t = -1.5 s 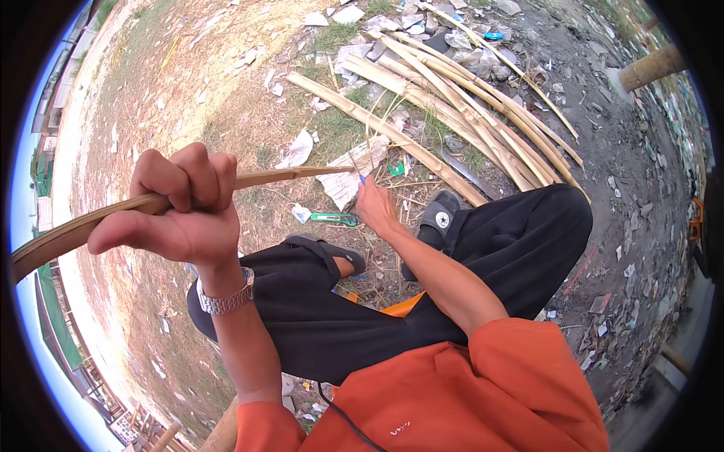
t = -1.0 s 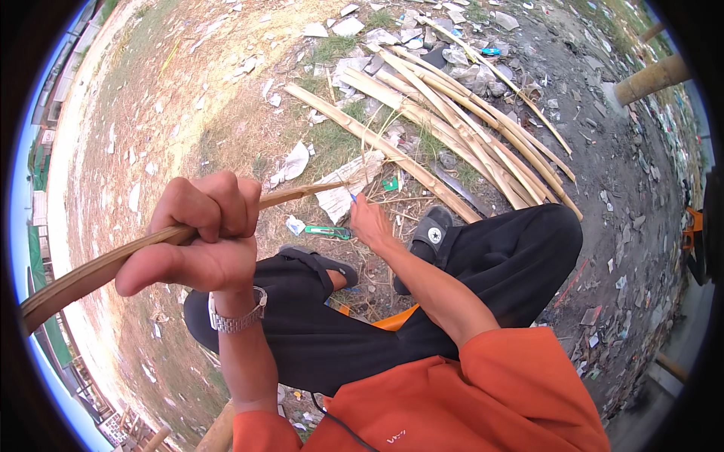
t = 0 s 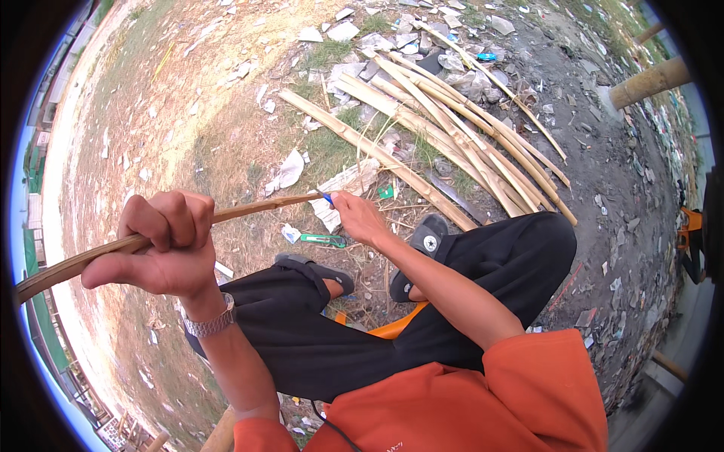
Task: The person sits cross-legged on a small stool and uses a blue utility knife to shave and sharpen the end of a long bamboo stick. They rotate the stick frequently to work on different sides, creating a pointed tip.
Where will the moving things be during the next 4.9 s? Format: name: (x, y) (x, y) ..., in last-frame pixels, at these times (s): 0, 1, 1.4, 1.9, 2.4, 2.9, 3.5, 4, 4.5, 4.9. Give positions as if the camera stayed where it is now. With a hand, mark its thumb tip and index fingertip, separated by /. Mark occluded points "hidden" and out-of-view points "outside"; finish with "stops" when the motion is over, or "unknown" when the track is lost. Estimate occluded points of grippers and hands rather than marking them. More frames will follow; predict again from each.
long tapered bamboo stick: (221, 216) (241, 226) (267, 235) (235, 228) (188, 269) (155, 232) (182, 261) (183, 256) (165, 245) (178, 257)
blue utility knife: (329, 199) (339, 199) (346, 198) (349, 204) (353, 196) (346, 180) (349, 211) (338, 212) (339, 211) (330, 222)
left hand: (87, 285)/(154, 242) (102, 314)/(171, 252) (120, 324)/(203, 258) (98, 308)/(169, 254) (122, 332)/(202, 269) (94, 272)/(169, 233) (124, 311)/(208, 251) (123, 317)/(206, 252) (107, 294)/(183, 247) (114, 314)/(194, 258)
right hand: (337, 196)/(344, 205) (343, 196)/(346, 215) (347, 195)/(351, 212) (350, 203)/(349, 209) (356, 196)/(361, 210) (343, 178)/(357, 203) (350, 206)/(357, 230) (341, 207)/(348, 237) (339, 217)/(348, 217) (332, 210)/(332, 231)

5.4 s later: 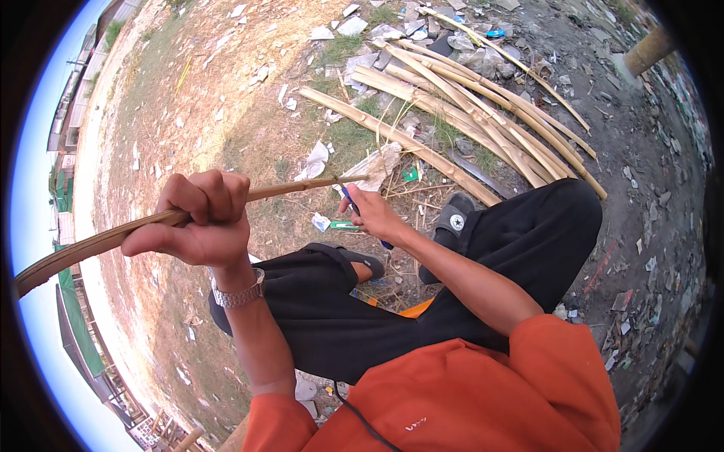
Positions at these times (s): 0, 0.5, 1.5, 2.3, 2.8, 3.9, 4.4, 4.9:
long tapered bamboo stick: (253, 193) (252, 197) (251, 197) (260, 192) hidden (277, 191) (272, 188) (193, 203)
blue utility knife: (351, 201) (341, 195) (341, 189) (343, 191) (348, 189) (370, 184) (371, 188) (336, 177)
right hand: (350, 185)/(347, 212) (344, 193)/(348, 209) (347, 186)/(354, 208) (349, 185)/(356, 209) (354, 189)/(361, 210) (372, 182)/(380, 196) (372, 187)/(381, 196) (340, 171)/(341, 191)

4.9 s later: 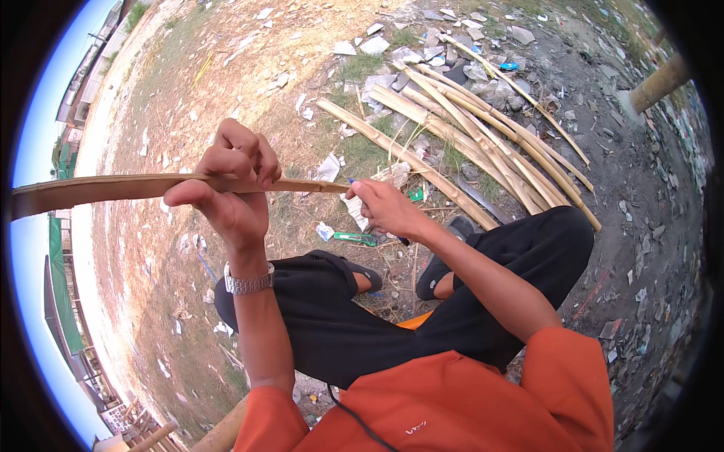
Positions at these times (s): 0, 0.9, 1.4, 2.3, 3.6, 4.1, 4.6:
long tapered bamboo stick: (238, 184) (302, 194) (305, 189) (319, 188) (292, 178) (300, 178) hidden
blue utility knife: (356, 186) (365, 213) (363, 206) (370, 207) (388, 205) (370, 204) (379, 210)
left hand: (161, 207)/(241, 176) (163, 233)/(247, 209) (166, 228)/(245, 209) (170, 235)/(247, 206) (160, 196)/(229, 189) (166, 199)/(238, 190) unknown
right hand: (361, 180)/(359, 200) (365, 209)/(371, 226) (370, 205)/(373, 224) (376, 206)/(381, 222) (384, 207)/(392, 210) (371, 206)/(375, 218) (373, 213)/(367, 210)

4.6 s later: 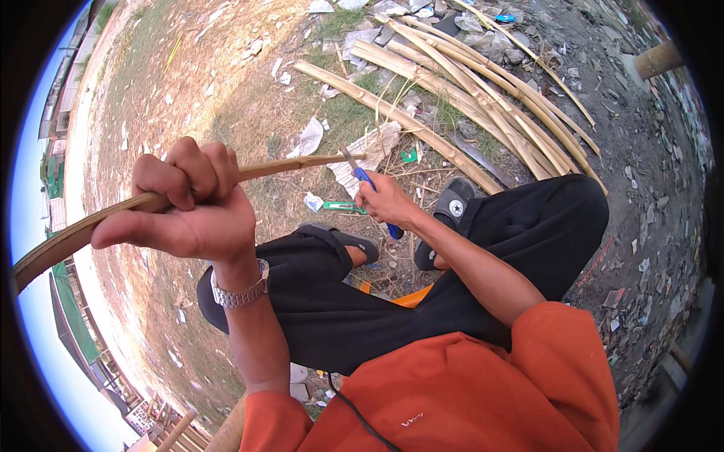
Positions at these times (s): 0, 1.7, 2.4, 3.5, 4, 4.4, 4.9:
long tapered bamboo stick: hidden (228, 172) (224, 178) (244, 183) (242, 185) (258, 194) (143, 209)
blue utility knife: (365, 180) (345, 162) (329, 184) (360, 172) (349, 160) (364, 157) (373, 153)
right hand: (358, 183)/(352, 180) (354, 175)/(360, 173) (334, 194)/(344, 192) (365, 182)/(371, 179) (358, 173)/(363, 166) (373, 165)/(374, 164) (373, 160)/(376, 160)

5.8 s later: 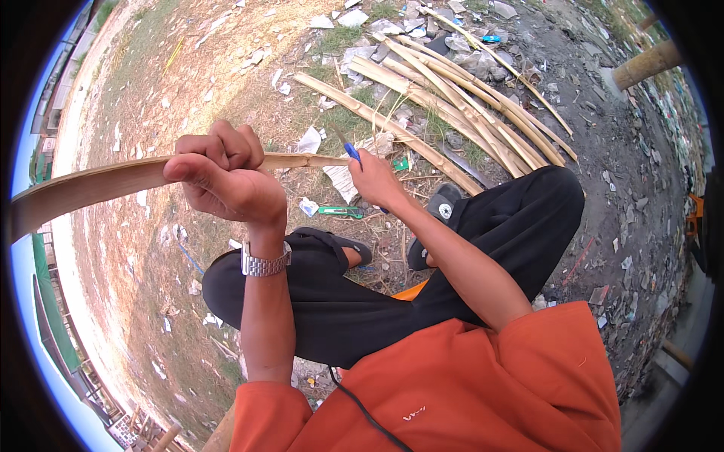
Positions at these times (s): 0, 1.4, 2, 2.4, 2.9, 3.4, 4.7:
long tapered bamboo stick: (267, 162) (171, 212) (214, 209) (209, 207) (211, 193) (197, 189) (239, 186)
blue utility knife: (353, 155) (339, 183) (339, 186) (383, 194) (353, 179) (351, 180) (375, 183)
left hand: (162, 173)/(217, 165) (161, 206)/(215, 193) (185, 224)/(236, 203) (198, 208)/(254, 192) (173, 220)/(235, 192) (164, 207)/(227, 185) (174, 232)/(251, 189)
right hand: (355, 159)/(360, 165) (338, 194)/(349, 194) (343, 194)/(352, 196) (385, 200)/(393, 199) (354, 191)/(363, 192) (352, 187)/(360, 188) (376, 188)/(383, 190)

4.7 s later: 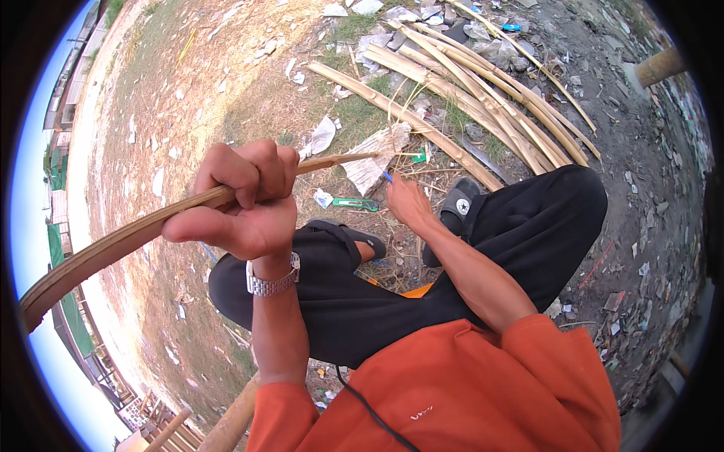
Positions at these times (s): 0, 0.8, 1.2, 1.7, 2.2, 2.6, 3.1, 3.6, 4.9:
long tapered bamboo stick: (222, 195) (199, 199) (199, 198) (192, 195) (206, 197) (285, 172) (293, 159) (302, 161) (232, 161)
blue utility knife: (388, 177) (633, 229) (487, 171) (306, 175) (333, 144) (372, 148) (427, 137) (405, 149) (389, 167)
left hand: (156, 247)/(238, 196) (142, 248)/(219, 199) (137, 241)/(211, 200) (132, 237)/(205, 194) (144, 247)/(220, 202) (134, 268)/(213, 211) (138, 231)/(220, 190) (148, 254)/(229, 202) (117, 196)/(179, 180)
right hand: (389, 183)/(396, 185) (611, 208)/(605, 282) (485, 135)/(470, 174) (354, 174)/(365, 177) (377, 181)/(385, 182) (360, 182)/(368, 184) (376, 175)/(381, 176) (388, 175)/(394, 175) (502, 171)/(507, 170)

